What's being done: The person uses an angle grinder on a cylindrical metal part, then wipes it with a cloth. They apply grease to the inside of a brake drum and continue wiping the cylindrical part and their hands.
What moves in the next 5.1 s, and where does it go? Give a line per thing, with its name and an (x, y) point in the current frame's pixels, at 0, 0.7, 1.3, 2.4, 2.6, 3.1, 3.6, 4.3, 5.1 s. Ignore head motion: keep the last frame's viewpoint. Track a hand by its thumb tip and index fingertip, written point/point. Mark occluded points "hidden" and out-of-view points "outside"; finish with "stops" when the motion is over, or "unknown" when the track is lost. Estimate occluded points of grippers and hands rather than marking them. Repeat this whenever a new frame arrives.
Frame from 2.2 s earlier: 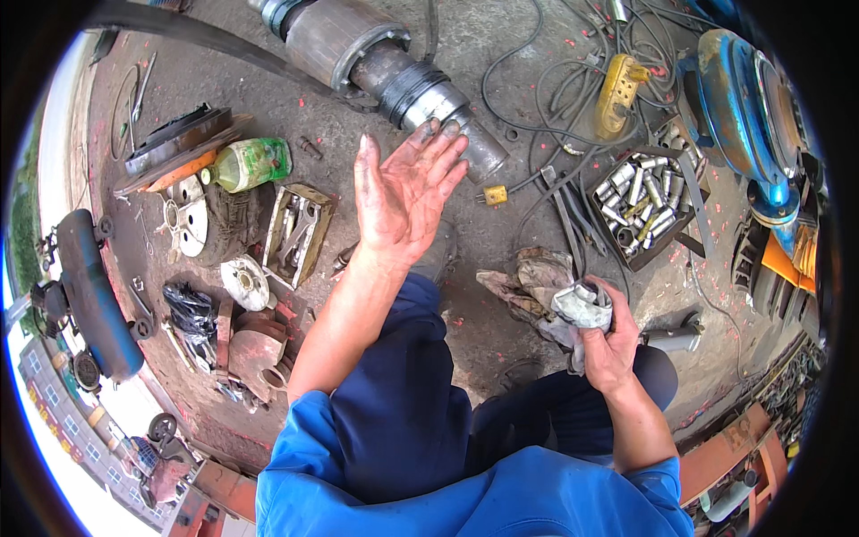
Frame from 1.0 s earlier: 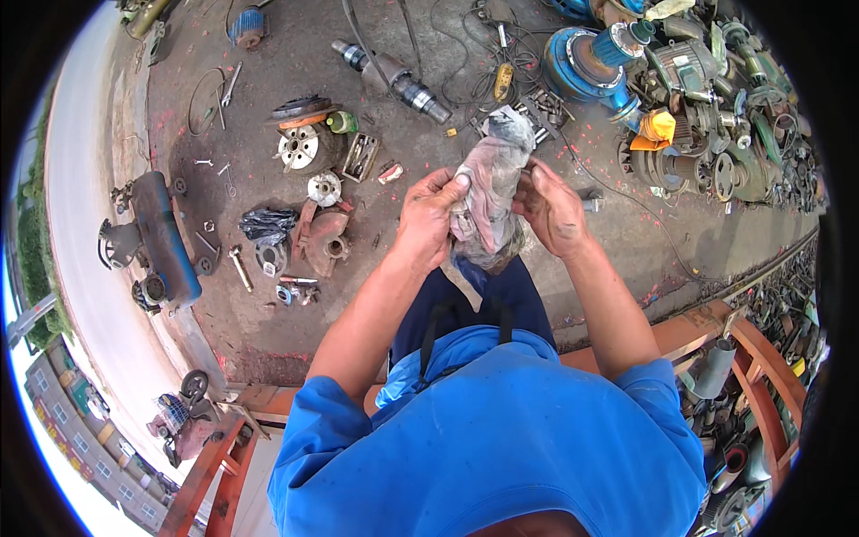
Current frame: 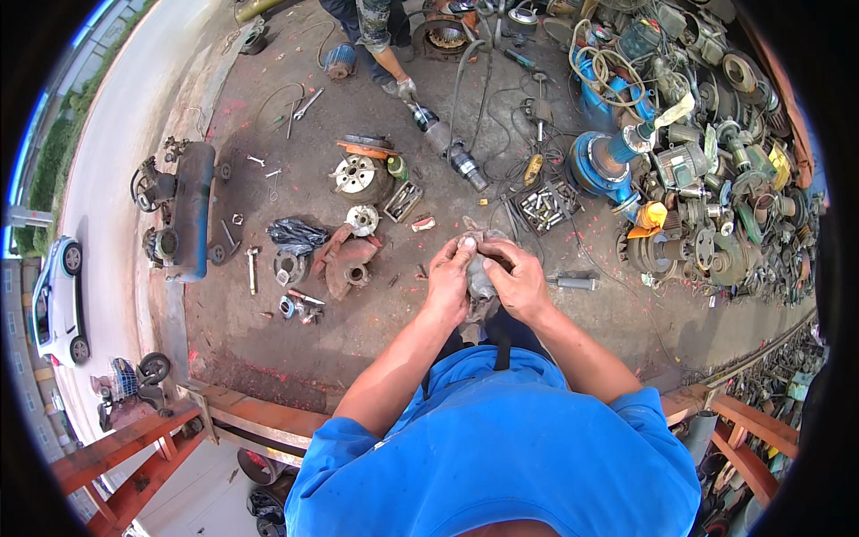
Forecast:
dirty grey and pink rag: (478, 275) (561, 263) (561, 286) (540, 312) (546, 323) (530, 315) (545, 336) (535, 317) (556, 316)
left hand: (470, 238)/(479, 231) (572, 299)/(579, 264) (578, 338)/(574, 291) (558, 351)/(558, 309) (546, 331)/(546, 295) (579, 361)/(548, 308) (533, 341)/(526, 318) (524, 302)/(508, 267) (539, 384)/(540, 370)
right hand: (487, 258)/(484, 243) (595, 234)/(569, 238) (584, 259)/(558, 264) (578, 263)/(559, 276) (560, 282)/(545, 283) (554, 280)/(536, 287) (552, 288)/(536, 299) (549, 282)/(529, 279) (546, 351)/(530, 342)

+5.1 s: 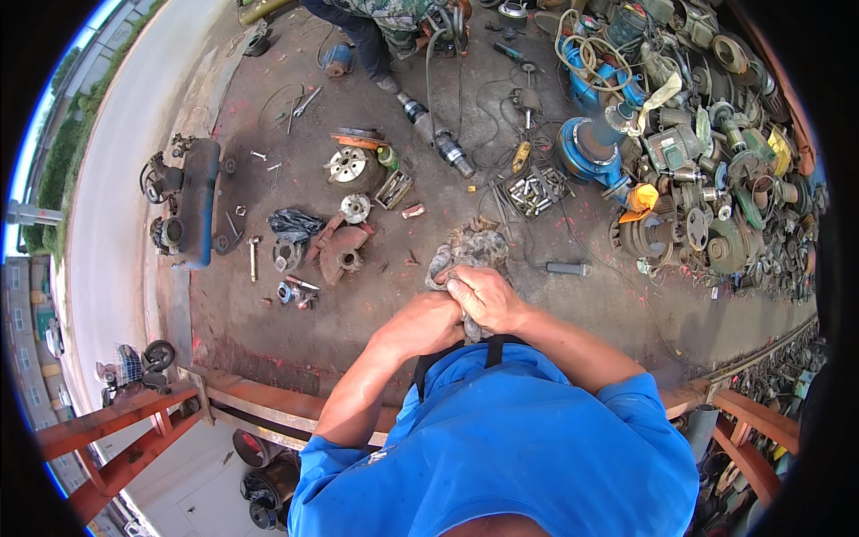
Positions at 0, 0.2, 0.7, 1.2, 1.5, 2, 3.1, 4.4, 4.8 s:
dirty grey and pink rag: (470, 255) (466, 270) (454, 280) (448, 263) (432, 293) (420, 293) (388, 260) (363, 270) (363, 278)
left hand: (458, 330)/(462, 316) (468, 294)/(471, 271) (464, 296)/(443, 257) (437, 293)/(442, 282) (426, 317)/(429, 299) (429, 302)/(413, 256) (378, 251)/(381, 248) (364, 277)/(378, 261) (357, 271)/(372, 259)
right hand: (451, 285)/(441, 280) (469, 245)/(448, 248) (443, 236)/(451, 251) (422, 269)/(436, 266) (426, 272)/(438, 277) (421, 245)/(414, 257) (404, 262)/(402, 247) (374, 278)/(375, 244) (361, 249)/(357, 237)

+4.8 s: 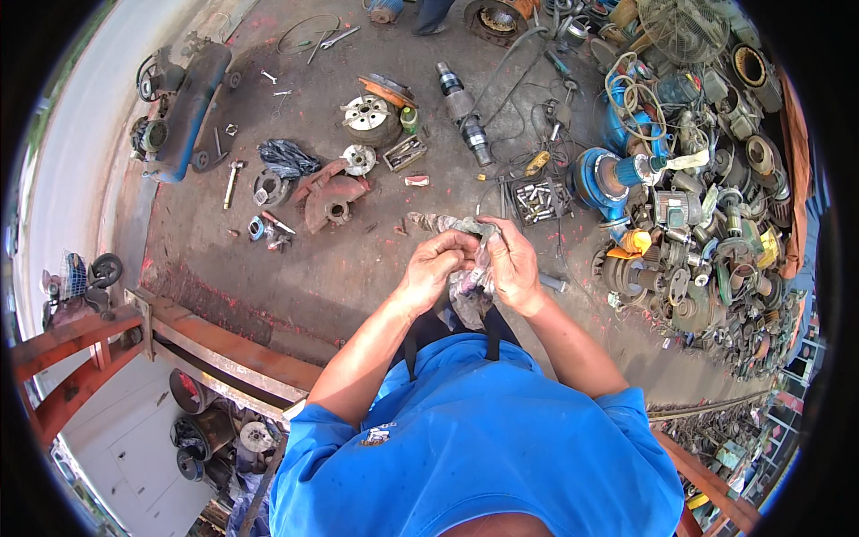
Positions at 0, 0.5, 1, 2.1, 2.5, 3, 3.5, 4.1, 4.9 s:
dirty grey and pink rag: (470, 266) (471, 288) (484, 258) (513, 239) (523, 251) (506, 243) (495, 251) (512, 274) (632, 288)
left hand: (463, 256)/(477, 247) (448, 214)/(488, 193) (494, 181)/(470, 150) (537, 256)/(531, 221) (533, 271)/(541, 245) (553, 270)/(564, 246) (510, 245)/(509, 225) (470, 281)/(463, 278) (443, 302)/(436, 302)
right hand: (489, 237)/(479, 220) (510, 205)/(487, 208) (515, 224)/(506, 240) (539, 210)/(549, 185) (539, 194)/(541, 179) (600, 175)/(562, 156) (524, 252)/(528, 232) (555, 277)/(560, 269) (664, 282)/(668, 285)

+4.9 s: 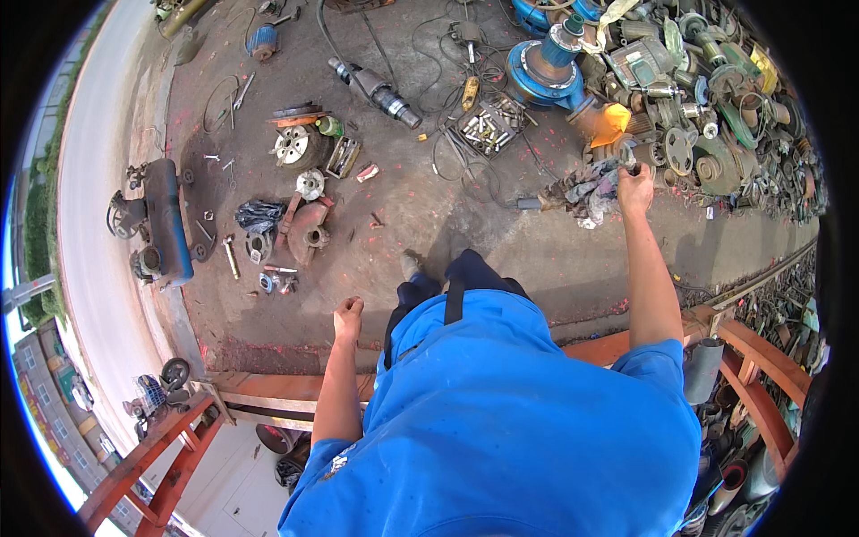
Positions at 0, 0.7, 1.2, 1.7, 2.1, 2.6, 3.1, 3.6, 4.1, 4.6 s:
dirty grey and pink rag: (591, 188) (450, 234) stops
left hand: (358, 301)/(359, 302) (355, 330)/(357, 332) (339, 349)/(344, 351) (325, 333)/(329, 332) (324, 334)/(325, 331) (317, 326)/(320, 323) (315, 327)/(318, 324) (257, 316)/(256, 297) (268, 303)/(300, 291) (300, 324)/(307, 321)
right hand: (622, 166)/(633, 167) (366, 253)/(264, 63) unknown

